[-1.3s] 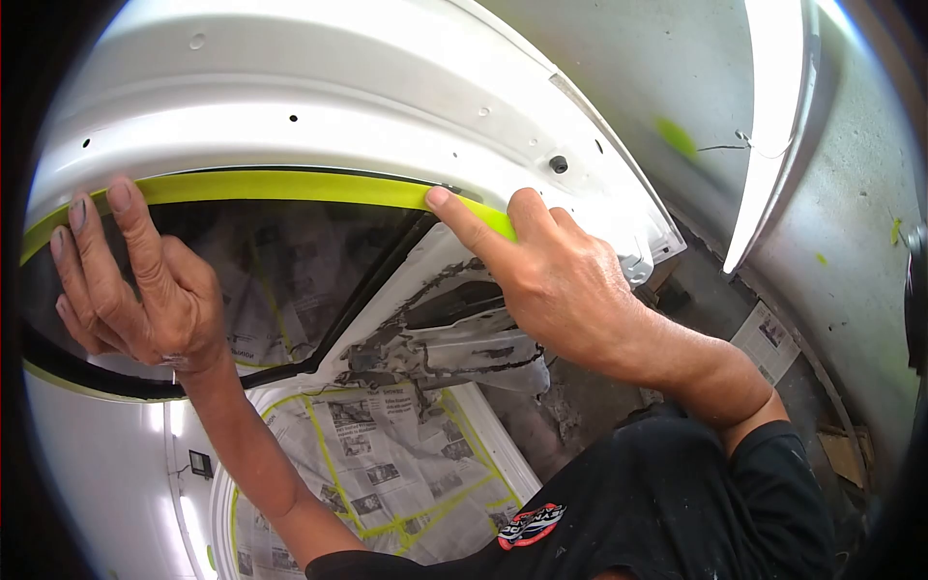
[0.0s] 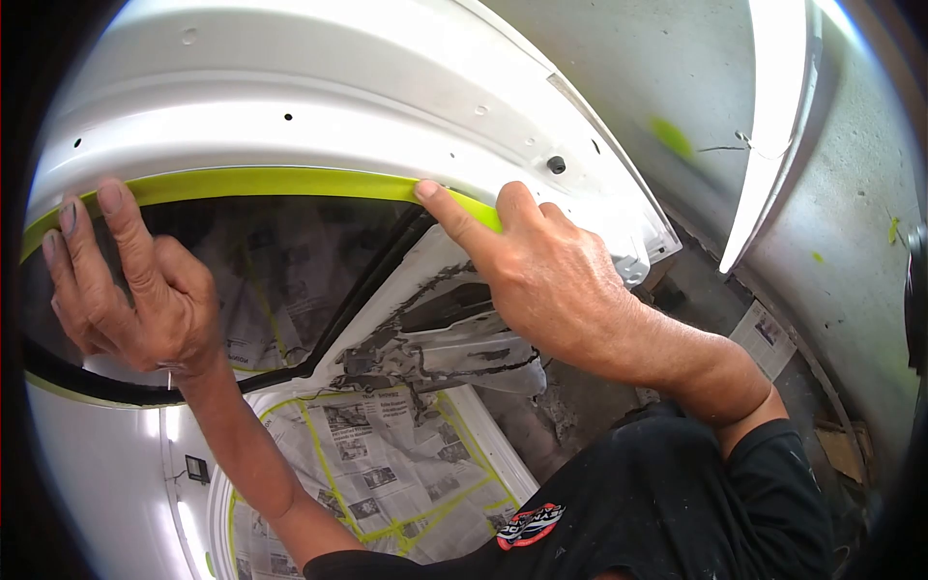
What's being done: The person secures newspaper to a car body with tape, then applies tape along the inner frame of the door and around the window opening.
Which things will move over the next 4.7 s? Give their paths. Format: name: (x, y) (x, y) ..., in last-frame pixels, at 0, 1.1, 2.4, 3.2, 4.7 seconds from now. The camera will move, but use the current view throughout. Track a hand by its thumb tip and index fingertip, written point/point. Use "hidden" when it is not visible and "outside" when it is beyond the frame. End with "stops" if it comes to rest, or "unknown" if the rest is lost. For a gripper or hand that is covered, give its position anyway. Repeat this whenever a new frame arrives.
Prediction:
yellow-green masking tape: (486, 216) (481, 215) (514, 230) stops
left hand: (126, 237)/(115, 184) (243, 210)/(274, 164) (363, 213)/(400, 180) (403, 218)/(446, 189) (410, 217)/(452, 191)
right hand: (504, 255)/(437, 188) (497, 257)/(439, 183) (522, 276)/(486, 201) (516, 265)/(495, 209) (511, 268)/(508, 207)

